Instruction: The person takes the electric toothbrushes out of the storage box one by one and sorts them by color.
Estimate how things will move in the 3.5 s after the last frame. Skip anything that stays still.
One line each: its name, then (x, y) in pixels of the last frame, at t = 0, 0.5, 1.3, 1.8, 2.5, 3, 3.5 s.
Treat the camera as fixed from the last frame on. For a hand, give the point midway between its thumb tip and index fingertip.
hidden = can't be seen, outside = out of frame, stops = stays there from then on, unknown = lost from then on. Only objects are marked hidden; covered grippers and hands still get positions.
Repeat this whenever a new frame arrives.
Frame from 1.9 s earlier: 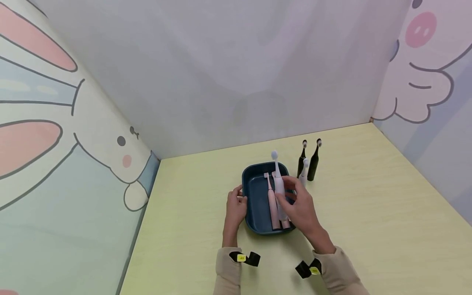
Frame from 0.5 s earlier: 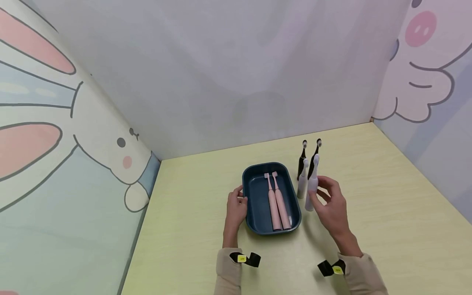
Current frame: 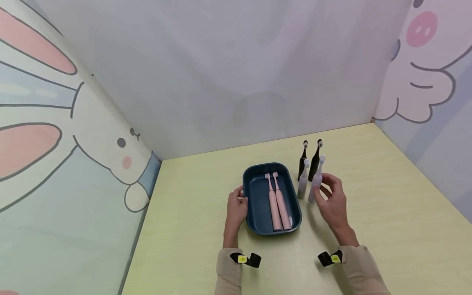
right hand: (322, 183) (321, 180) (321, 181) (322, 181) (330, 190) (298, 195) (282, 193)

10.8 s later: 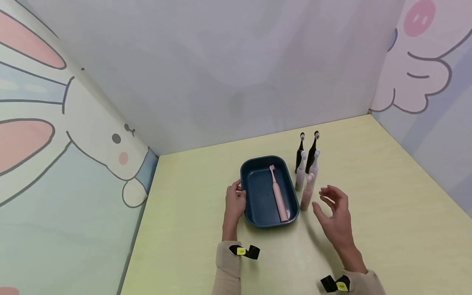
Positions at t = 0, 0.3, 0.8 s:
right hand: (324, 198) (317, 208) (279, 202)

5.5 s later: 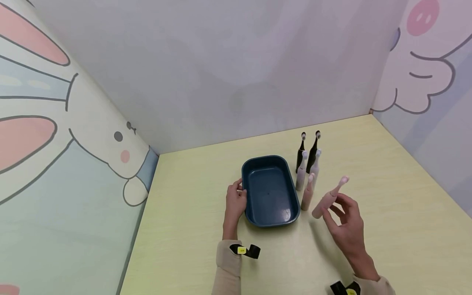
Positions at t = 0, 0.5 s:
right hand: (333, 206) (332, 197)

